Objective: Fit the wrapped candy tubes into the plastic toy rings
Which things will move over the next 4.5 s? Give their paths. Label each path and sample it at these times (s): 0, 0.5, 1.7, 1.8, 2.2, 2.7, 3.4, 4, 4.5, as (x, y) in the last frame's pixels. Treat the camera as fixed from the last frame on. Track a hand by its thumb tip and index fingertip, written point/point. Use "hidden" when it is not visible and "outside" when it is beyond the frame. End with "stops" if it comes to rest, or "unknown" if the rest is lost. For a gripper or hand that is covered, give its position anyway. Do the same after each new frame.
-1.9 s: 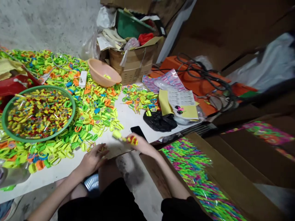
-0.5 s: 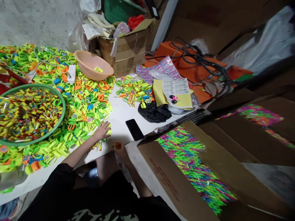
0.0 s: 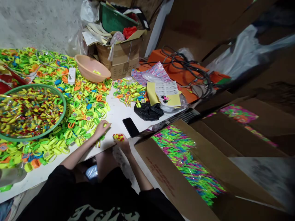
bunch of wrapped candy tubes: (119, 138) (116, 140) (99, 157) (99, 157) (102, 157) (113, 151) (110, 162) (113, 176) (109, 177)
yellow plastic toy ring: (106, 125) (98, 138) (93, 151) (93, 151) (93, 153) (100, 160) hidden hidden hidden
left hand: (111, 125)/(110, 126) (104, 143)/(100, 142) (88, 151)/(88, 152) (88, 151)/(89, 153) (92, 155)/(91, 156) (87, 155)/(88, 151) (66, 185)/(70, 180) (76, 206)/(80, 201) (74, 205)/(78, 199)
right hand: (115, 138)/(117, 137) (111, 141)/(112, 138) (99, 155)/(91, 153) (98, 155)/(91, 153) (104, 157)/(96, 154) (112, 155)/(111, 151) (106, 167)/(106, 162) (110, 183)/(109, 176) (107, 183)/(105, 177)

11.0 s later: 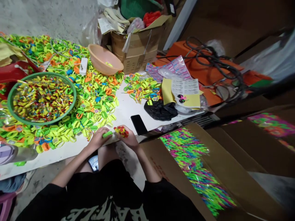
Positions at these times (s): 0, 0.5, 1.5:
bunch of wrapped candy tubes: (122, 131) (108, 139) (105, 137)
green plastic toy ring: (107, 134) (94, 144) (76, 140)
left hand: (111, 136)/(109, 137) (99, 146)/(97, 140) (81, 142)/(77, 136)
right hand: (116, 135)/(117, 131) (102, 143)/(102, 138) (99, 141)/(101, 136)

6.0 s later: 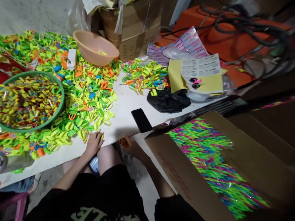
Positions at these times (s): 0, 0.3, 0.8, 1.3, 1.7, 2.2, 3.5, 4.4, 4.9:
bunch of wrapped candy tubes: (124, 142) (115, 138) (102, 138) (113, 133) (122, 133) (107, 139) (93, 152) (107, 152) (107, 157)
yellow plastic toy ring: hidden hidden hidden hidden hidden (91, 141) (86, 153) (99, 155) (99, 160)
left hand: (104, 140)/(103, 134) (101, 142)/(99, 134) (83, 153)/(82, 147) (101, 136)/(103, 132) (112, 130)/(108, 130) (96, 141)/(92, 140) (88, 154)/(91, 147) (104, 157)/(104, 152) (103, 160)/(101, 159)
right hand: (123, 146)/(121, 139) (115, 141)/(112, 136) (103, 139)/(101, 138) (111, 136)/(111, 132) (118, 135)/(120, 133) (105, 143)/(103, 137) (93, 158)/(92, 153) (111, 157)/(108, 151) (107, 164)/(104, 160)

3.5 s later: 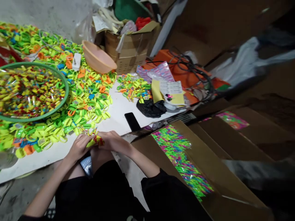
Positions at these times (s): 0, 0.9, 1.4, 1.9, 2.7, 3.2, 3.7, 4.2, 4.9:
bunch of wrapped candy tubes: (100, 141) (108, 145) (109, 149) (118, 137) (118, 128) (113, 129) (113, 130) (113, 131) (111, 132)
yellow plastic toy ring: (91, 143) (100, 148) (101, 152) (107, 143) hidden hidden hidden hidden hidden
yellow plastic toy ring: hidden hidden hidden hidden (93, 123) (99, 130) (100, 128) (102, 128) (105, 133)
left hand: (94, 144)/(96, 138) (107, 148)/(105, 145) (104, 152)/(102, 152) (101, 144)/(98, 141) (96, 122)/(95, 126) (105, 131)/(100, 129) (104, 130)/(101, 129) (105, 130)/(102, 129) (105, 133)/(103, 134)
right hand: (99, 146)/(99, 141) (111, 149)/(109, 144) (109, 155)/(106, 152) (117, 136)/(116, 133) (115, 129)/(115, 127) (109, 133)/(109, 129) (112, 131)/(108, 129) (112, 132)/(110, 130) (111, 134)/(109, 133)

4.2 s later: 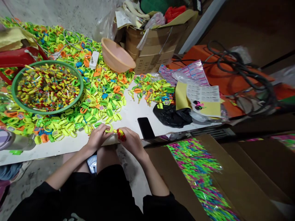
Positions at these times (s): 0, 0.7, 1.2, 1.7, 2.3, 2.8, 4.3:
bunch of wrapped candy tubes: (121, 134) (118, 135) (117, 137) (113, 139) (111, 138) (120, 133) (160, 127)
yellow plastic toy ring: (109, 130) (112, 135) (111, 139) hidden hidden (114, 133) hidden
left hand: (112, 133)/(110, 130) (113, 135)/(110, 135) (109, 139)/(109, 140) (109, 141)/(109, 142) (107, 139)/(107, 141) (115, 136)/(112, 132) (95, 126)/(94, 124)
right hand: (120, 135)/(117, 133) (118, 137)/(116, 136) (114, 140)/(115, 139) (112, 141)/(114, 140) (111, 140)/(111, 140) (118, 136)/(118, 134) (152, 125)/(154, 121)

